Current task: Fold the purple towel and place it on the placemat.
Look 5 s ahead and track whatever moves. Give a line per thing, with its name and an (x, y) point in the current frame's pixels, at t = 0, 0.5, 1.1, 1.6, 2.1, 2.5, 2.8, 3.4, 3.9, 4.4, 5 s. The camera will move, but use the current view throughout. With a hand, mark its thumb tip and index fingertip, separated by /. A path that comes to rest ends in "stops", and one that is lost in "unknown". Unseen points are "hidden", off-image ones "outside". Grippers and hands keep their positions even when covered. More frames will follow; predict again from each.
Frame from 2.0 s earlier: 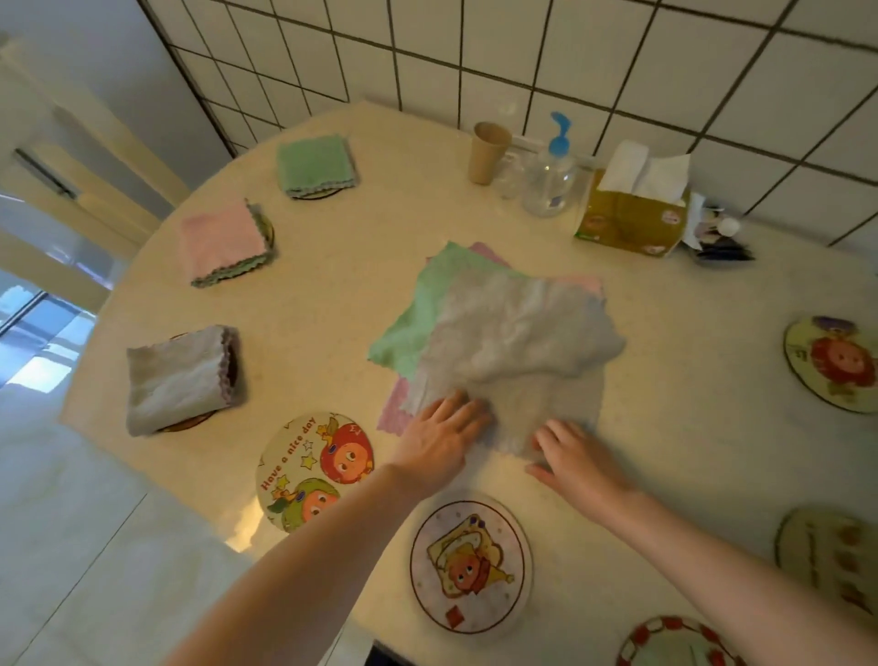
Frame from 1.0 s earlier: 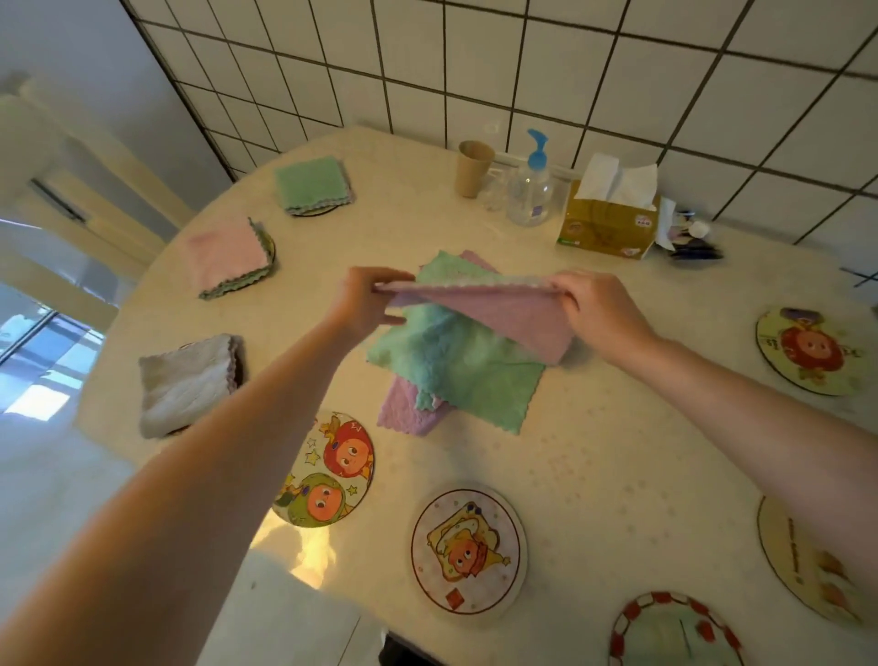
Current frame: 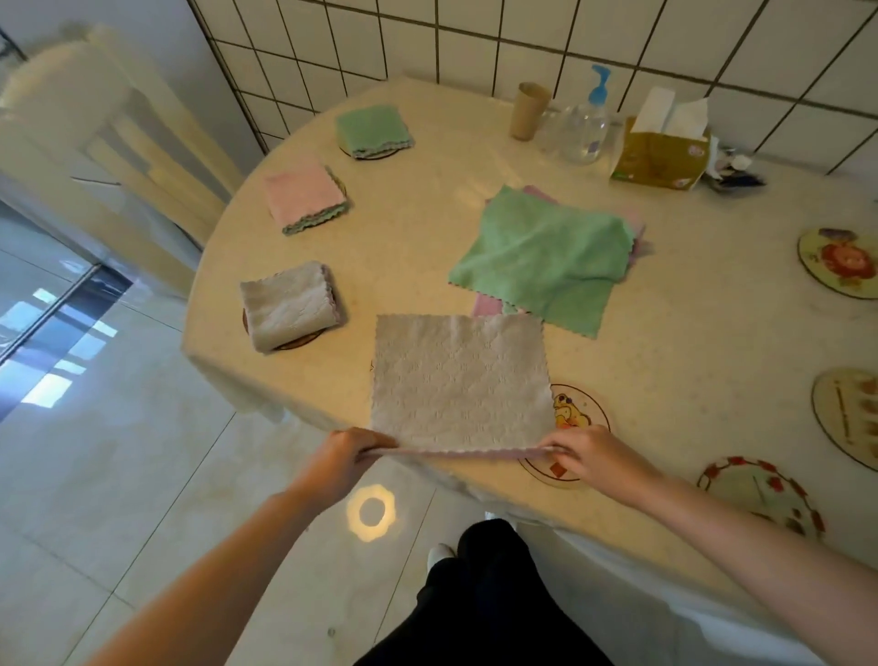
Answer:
purple and gray towel: (461, 387) (462, 380) (458, 388) (462, 374) (462, 369) (461, 363) (462, 361) (472, 431) (472, 433) (460, 415) (464, 419)
left hand: (383, 451)/(394, 444) (385, 332)/(374, 343) (385, 325)/(385, 337) (445, 376)/(446, 358) (414, 427)/(410, 381) (399, 418)/(389, 379) (448, 416)/(432, 368) (534, 505)/(533, 468) (504, 476)/(517, 451) (443, 413)/(448, 410) (445, 420)/(453, 424)
right hand: (549, 458)/(540, 454) (546, 329)/(549, 340) (541, 326)/(546, 334) (523, 363)/(511, 347) (585, 425)/(532, 394) (558, 410)/(529, 388) (558, 408)/(524, 386) (579, 485)/(558, 484) (567, 433)/(527, 422) (485, 367)/(491, 373) (451, 347)/(463, 351)

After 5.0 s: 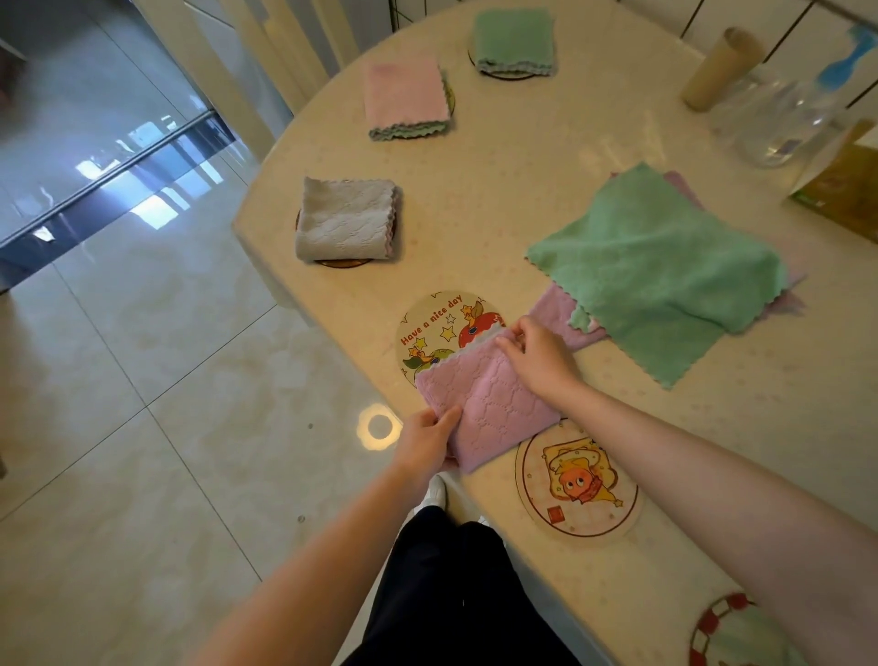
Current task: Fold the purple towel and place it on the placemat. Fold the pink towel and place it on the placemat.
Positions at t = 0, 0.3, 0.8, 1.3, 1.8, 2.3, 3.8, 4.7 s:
purple and gray towel: (486, 400) (485, 402) (485, 399) (447, 338) stops
pink towel with green reverse: (658, 268) (658, 268) (658, 268) (658, 268) (658, 268) (658, 268) (735, 233) (642, 488)
left hand: (457, 408)/(464, 415) (446, 416)/(433, 428) (460, 400)/(442, 410) (414, 341)/(408, 347) (404, 336)/(379, 320) (522, 316)/(542, 286) (645, 201)/(677, 174) (544, 560)/(567, 563)
right hand: (496, 333)/(507, 342) (502, 338)/(526, 342) (503, 379)/(520, 347) (482, 321)/(498, 315) (481, 323)/(500, 324) (638, 349)/(642, 348) outside (809, 646)/(794, 620)

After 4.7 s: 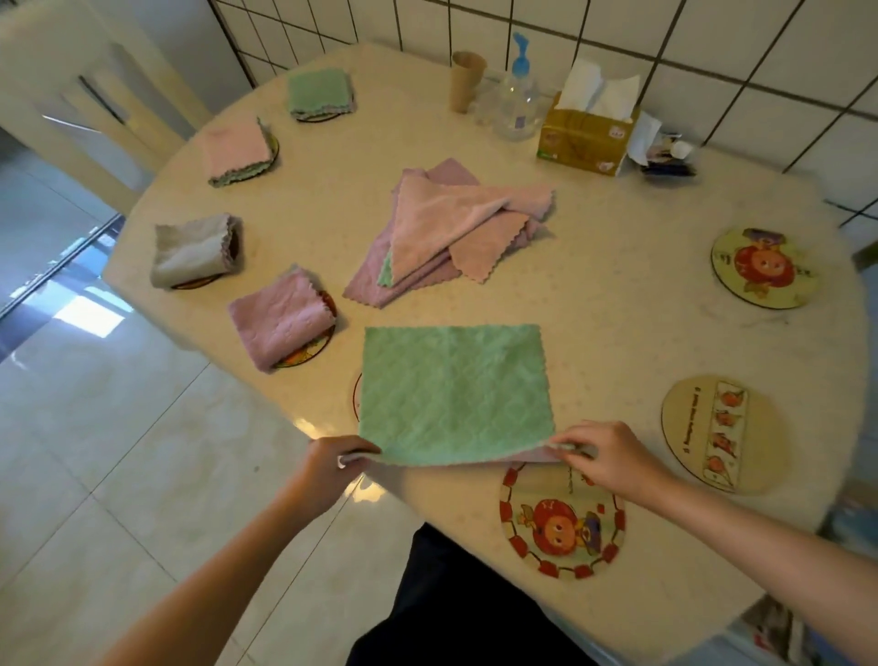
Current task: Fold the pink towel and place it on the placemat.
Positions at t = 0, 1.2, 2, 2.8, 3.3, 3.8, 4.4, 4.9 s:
pink towel with green reverse: (457, 394) (458, 375) (456, 369) (454, 367) (459, 394) (476, 464) (440, 415) (450, 424)
left hand: (363, 459)/(378, 454) (375, 331)/(374, 345) (428, 442)/(430, 396) (379, 439)/(377, 412) (511, 457)/(504, 407) (480, 540)/(491, 498) (415, 432)/(427, 441) (419, 431)/(430, 437)
right hand: (554, 457)/(544, 443) (537, 324)/(540, 342) (552, 434)/(504, 406) (534, 400)/(519, 399) (527, 438)/(513, 446) (555, 474)/(502, 458) (472, 395)/(472, 393) (469, 386)/(482, 398)

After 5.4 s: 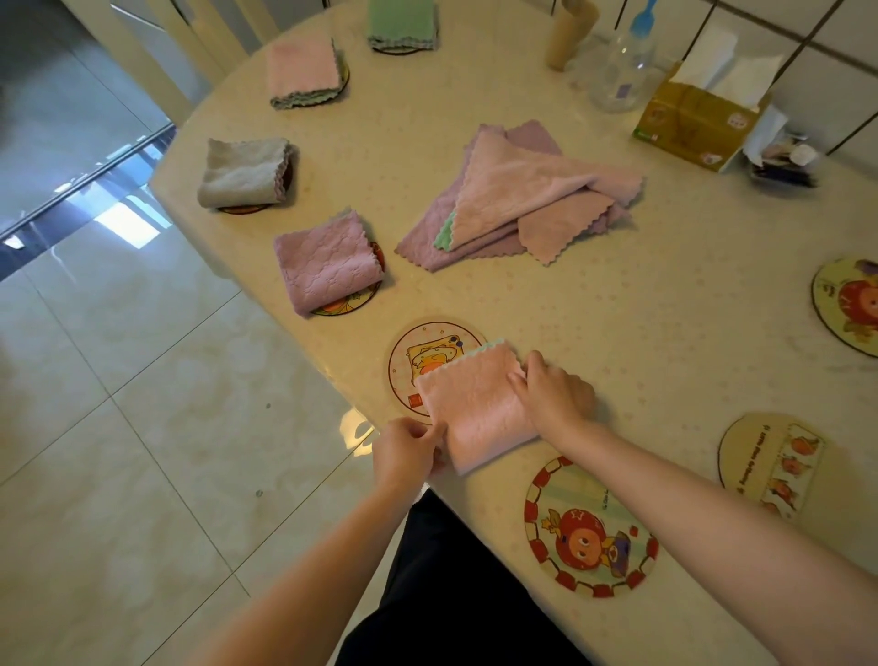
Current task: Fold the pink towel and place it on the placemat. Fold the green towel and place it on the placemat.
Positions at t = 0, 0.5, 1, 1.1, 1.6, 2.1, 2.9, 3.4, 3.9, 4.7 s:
pink towel with green reverse: (477, 406) (481, 405) (453, 375) (443, 364) stops
green towel with pink reverse: (524, 188) (524, 188) (524, 188) (524, 188) (524, 188) (524, 188) (538, 153) (621, 160) (697, 193) (664, 450)
left hand: (440, 420)/(438, 436) (464, 431)/(457, 436) (431, 406)/(421, 393) (418, 391)/(408, 382) (412, 395)/(382, 380) (441, 246)/(444, 234) (503, 198)/(508, 174) (612, 176)/(590, 133) (580, 145)/(596, 124) (551, 507)/(573, 498)
right hand: (513, 369)/(533, 370) (500, 374)/(522, 370) (479, 345)/(489, 329) (468, 336)/(477, 316) (464, 336)/(475, 314) (534, 225)/(539, 227) (555, 157)/(558, 154) (634, 77)/(635, 81) (862, 112)/(832, 105) (770, 560)/(769, 570)

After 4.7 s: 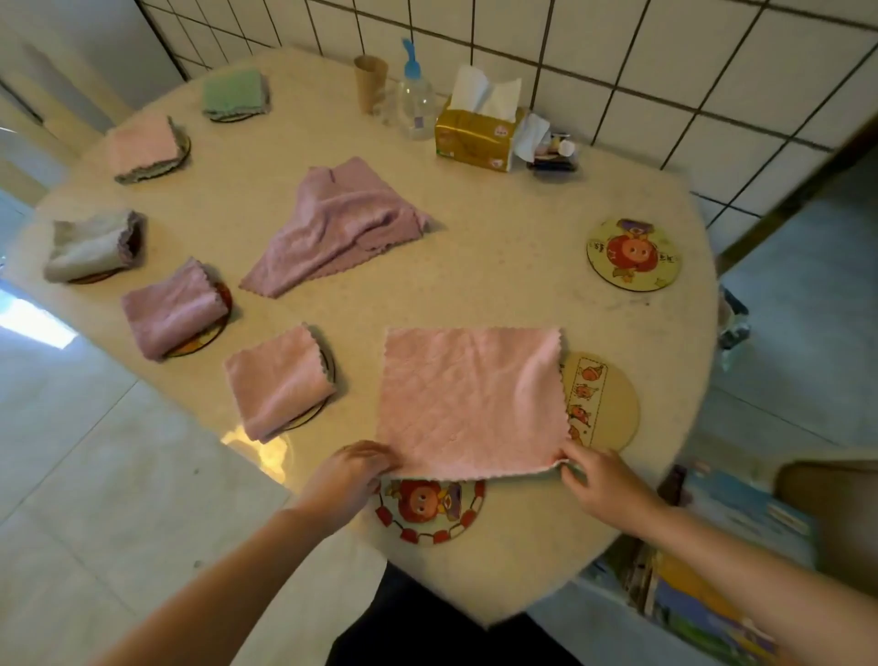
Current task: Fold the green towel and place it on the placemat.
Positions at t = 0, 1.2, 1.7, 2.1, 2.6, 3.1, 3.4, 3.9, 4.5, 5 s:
green towel with pink reverse: (473, 402) (474, 374) (475, 375) (448, 329) (443, 314) (443, 316) (442, 316) (444, 339) (442, 422) (434, 372)
left hand: (381, 472)/(403, 461) (394, 335)/(388, 344) (396, 336)/(389, 340) (373, 283)/(361, 282) (430, 375)/(442, 338) (398, 359)/(379, 323) (400, 352)/(378, 322) (462, 400)/(465, 346) (407, 479)/(428, 436) (403, 358)/(404, 386)
right hand: (557, 469)/(555, 476) (545, 323)/(551, 327) (538, 327)/(546, 328) (519, 288)/(525, 290) (479, 349)/(459, 328) (520, 371)/(495, 340) (513, 374)/(495, 337) (498, 388)/(488, 390) (506, 431)/(455, 414) (461, 378)/(460, 379)

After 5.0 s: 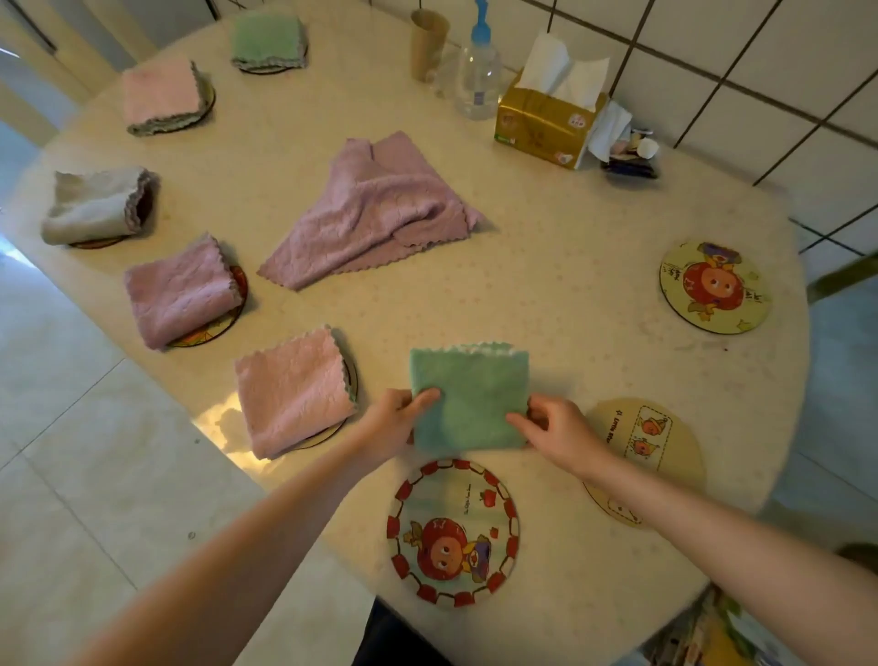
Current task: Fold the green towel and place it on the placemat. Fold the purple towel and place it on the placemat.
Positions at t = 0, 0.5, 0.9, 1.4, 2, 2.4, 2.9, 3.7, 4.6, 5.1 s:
green towel with pink reverse: (469, 398) (467, 397) (462, 395) (467, 390) (456, 501) (452, 515) (478, 499) stops
purple towel: (364, 213) (364, 213) (364, 213) (364, 213) (364, 213) (364, 213) (364, 213) (367, 200) (327, 203) (423, 189)
left hand: (441, 388)/(436, 417) (426, 392)/(421, 409) (424, 403)/(402, 395) (426, 411)/(421, 403) (411, 511)/(401, 490) (405, 532)/(387, 525) (353, 459)/(354, 433) (336, 254)/(333, 230) (362, 198)/(375, 156) (371, 133)/(350, 126)
right hand: (505, 418)/(502, 418) (508, 378)/(511, 392) (474, 397)/(513, 381) (481, 390)/(509, 390) (489, 506)/(486, 485) (490, 518)/(501, 505) (516, 435)/(512, 423) (431, 227)/(456, 210) (382, 178)/(367, 165) (537, 101)/(526, 92)

